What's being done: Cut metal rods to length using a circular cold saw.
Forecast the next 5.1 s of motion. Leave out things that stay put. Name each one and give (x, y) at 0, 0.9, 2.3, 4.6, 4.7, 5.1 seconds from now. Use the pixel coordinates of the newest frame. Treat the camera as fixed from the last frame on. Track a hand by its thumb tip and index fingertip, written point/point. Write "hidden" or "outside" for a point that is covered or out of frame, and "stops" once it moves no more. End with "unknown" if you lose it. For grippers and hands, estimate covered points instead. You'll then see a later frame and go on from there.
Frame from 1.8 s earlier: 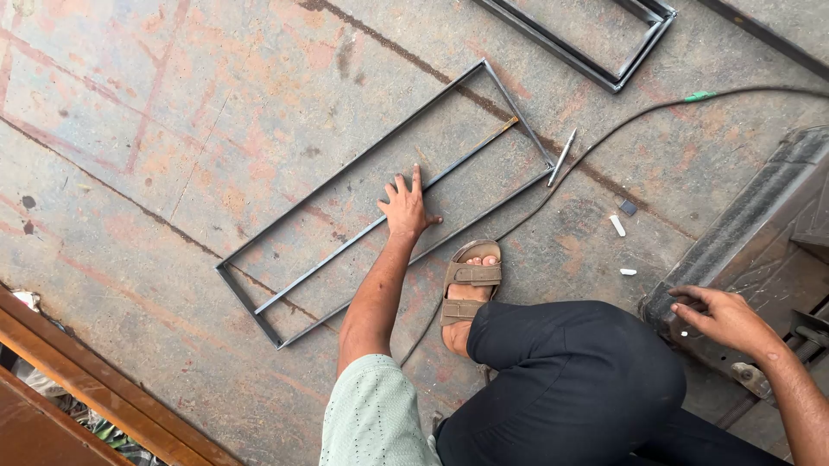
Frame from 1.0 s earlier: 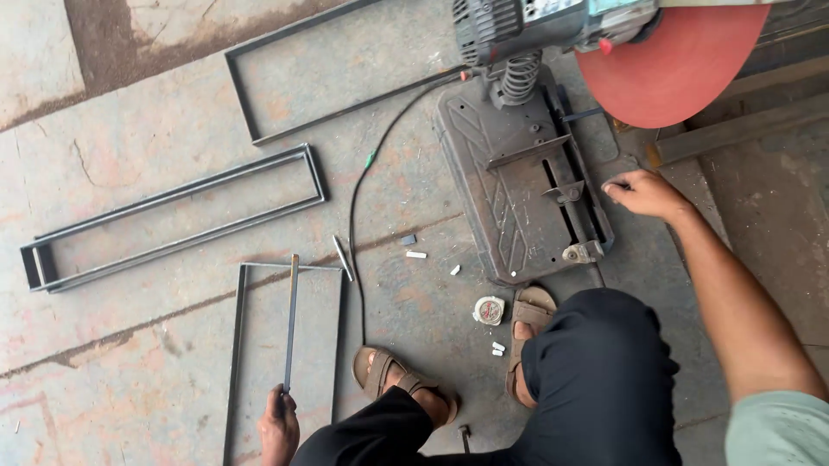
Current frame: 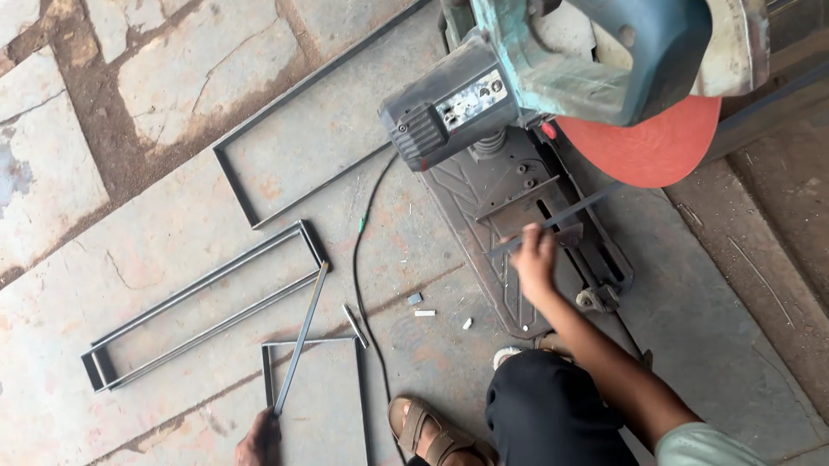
thin metal rod with yellowish tip: (288, 379) (453, 254) (441, 263) (391, 286) stops
dark square metal rod: (589, 202) (446, 251) (436, 263) (389, 285) stops
Bosch chop saw with red disc: (544, 116) (544, 116) (544, 116) (621, 131) (636, 146) (637, 176)
left hand: (273, 424)/(270, 410) (369, 294)/(374, 287) (408, 274)/(406, 269) (361, 307)/(349, 311) stops
right hand: (527, 227)/(520, 235) (541, 218)/(541, 212) (455, 269)/(446, 254) (720, 96)/outside (735, 143)/(774, 35) (694, 301)/(697, 290)

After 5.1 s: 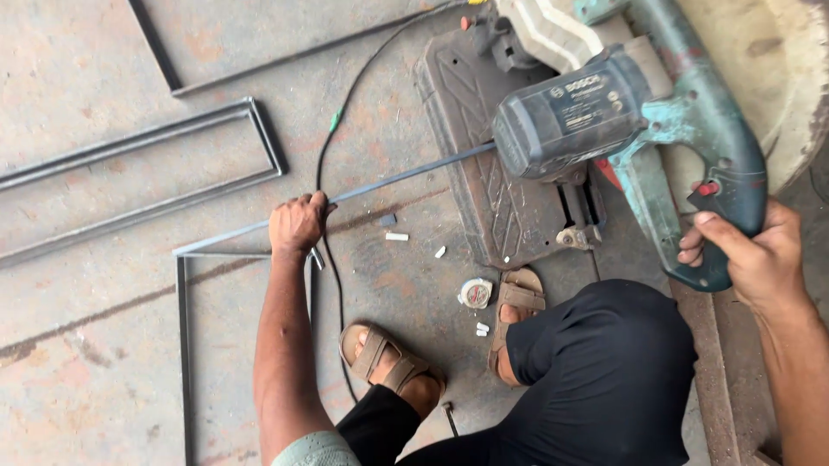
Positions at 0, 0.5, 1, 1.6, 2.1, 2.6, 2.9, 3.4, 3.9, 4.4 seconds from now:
thin metal rod with yellowish tip: (376, 185) (391, 179) (374, 181) (367, 180) (367, 182) (364, 184) (366, 185) (366, 184) (356, 189) (432, 211)
dark square metal rod: (376, 184) (390, 178) (374, 180) (367, 179) (368, 181) (364, 183) (366, 184) (367, 182) (356, 183) (383, 245)
Bosch chop saw with red disc: (628, 116) (646, 125) (626, 121) (609, 134) (599, 140) (591, 143) (587, 147) (576, 143) (584, 121) (598, 87)
left hand: (334, 204)/(317, 207) (347, 199)/(328, 203) (340, 195)/(325, 197) (334, 194)/(317, 199) (334, 196)/(319, 197) (335, 198)/(320, 200) (334, 200)/(319, 201) (332, 200)/(318, 200) (326, 209)/(315, 201) (322, 306)/(311, 304)
right hand: (703, 216)/(701, 208) (729, 224)/(729, 243) (687, 229)/(686, 215) (652, 240)/(654, 235) (638, 246)/(640, 228) (632, 245)/(633, 227) (629, 244)/(629, 228) (619, 239)/(619, 225) (636, 230)/(659, 194) (789, 190)/outside

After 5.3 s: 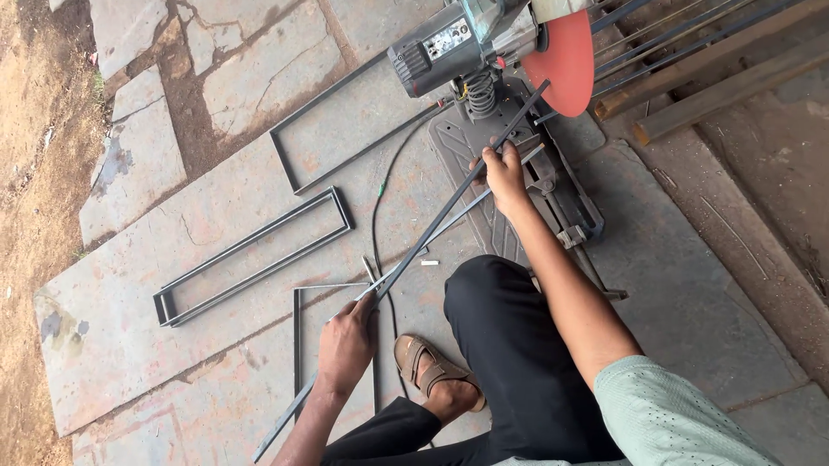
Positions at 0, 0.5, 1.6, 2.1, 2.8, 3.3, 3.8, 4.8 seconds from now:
dark square metal rod: (408, 259) (385, 255) (291, 191) (271, 251) (360, 250) (375, 206) (372, 212) (361, 218)
left hand: (375, 313)/(375, 296) (350, 294)/(352, 274) (253, 209)/(203, 200) (243, 279)/(240, 270) (358, 255)/(357, 246) (275, 283)/(273, 283) (279, 283)/(274, 281) (280, 297)/(277, 290)
right hand: (484, 149)/(488, 140) (481, 140)/(486, 133) (431, 183)/(429, 198) unknown

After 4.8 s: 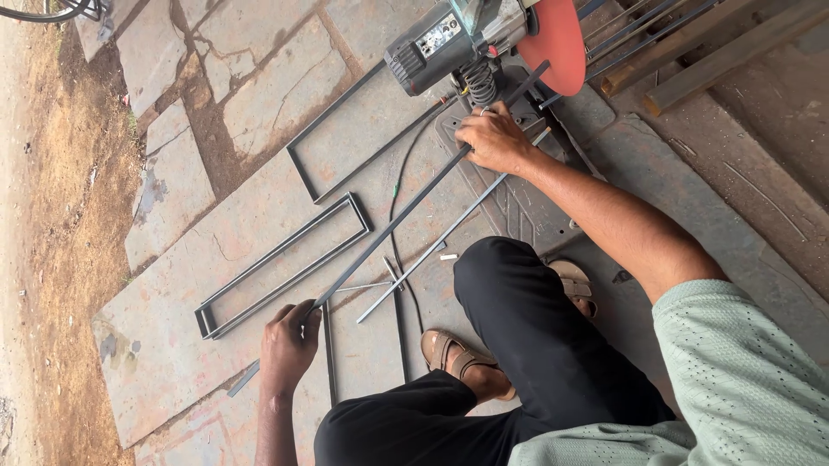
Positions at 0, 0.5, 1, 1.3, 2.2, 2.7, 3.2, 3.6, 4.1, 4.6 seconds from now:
thin metal rod with yellowish tip: (453, 227) (453, 227) (453, 227) (453, 227) (453, 227) (467, 238) (467, 238) (377, 243) (393, 237) (509, 228)
dark square metal rod: (390, 228) (373, 219) (346, 228) (403, 243) outside stops
dark square metal rod: (552, 101) (552, 101) (552, 101) (552, 101) (552, 101) (585, 119) (624, 139) (573, 148) (473, 160) (471, 220)
left hand: (317, 310)/(314, 304) (293, 293)/(289, 283) (258, 287)/(264, 291) (304, 326)/(300, 318) outside (391, 344)/(393, 340) (449, 307)/(437, 290) (353, 337)/(354, 340) (402, 287)/(395, 292) (464, 247)/(471, 237)
right hand: (465, 157)/(463, 146) (459, 153)/(458, 140) (447, 147)/(454, 139) (473, 196)/(475, 174) (565, 211)/(571, 209) (637, 155)/(633, 154) (674, 147)/(673, 152) (524, 217)/(522, 223) (457, 253)/(445, 244) (582, 194)/(573, 188)

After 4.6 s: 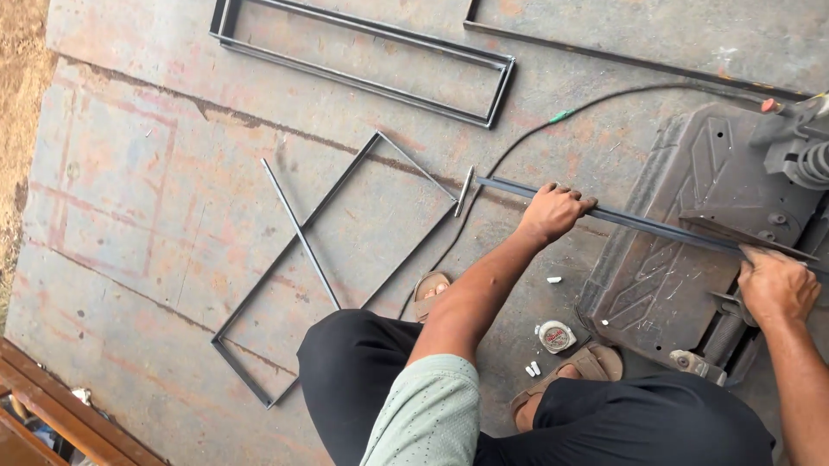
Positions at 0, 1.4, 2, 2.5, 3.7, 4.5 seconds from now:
thin metal rod with yellowish tip: (637, 224) (660, 252) (651, 207) (676, 201) (658, 190) (674, 184)
dark square metal rod: (640, 221) (657, 250) (687, 212) (662, 200) (658, 190) (678, 184)
Bosch chop saw with red disc: (738, 207) (738, 207) (738, 207) (738, 207) outside outside
left hand: (579, 204)/(594, 199) (602, 238)/(589, 229) (581, 200)/(556, 193) (541, 182)/(524, 174) (544, 173)/(525, 165) (554, 168)/(535, 161)
right hand: (742, 263)/(742, 248) (739, 288)/(747, 282) outside (768, 407)/(757, 402) outside outside

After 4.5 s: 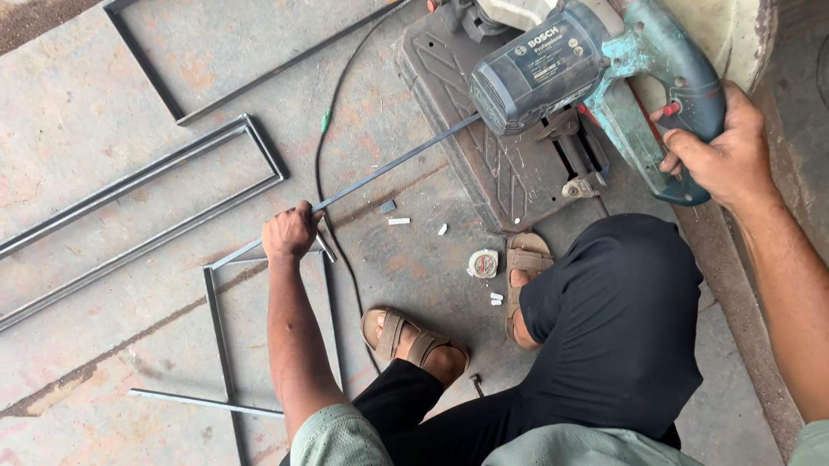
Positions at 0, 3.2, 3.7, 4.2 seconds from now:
thin metal rod with yellowish tip: (389, 166) (374, 166) (381, 175) (415, 215)
dark square metal rod: (391, 163) (371, 160) (356, 188) (338, 262)
Bosch chop saw with red disc: (596, 78) hidden hidden outside
left hand: (321, 210)/(304, 217) (291, 228)/(274, 224) (294, 249)/(280, 251) (280, 372)/(271, 362)

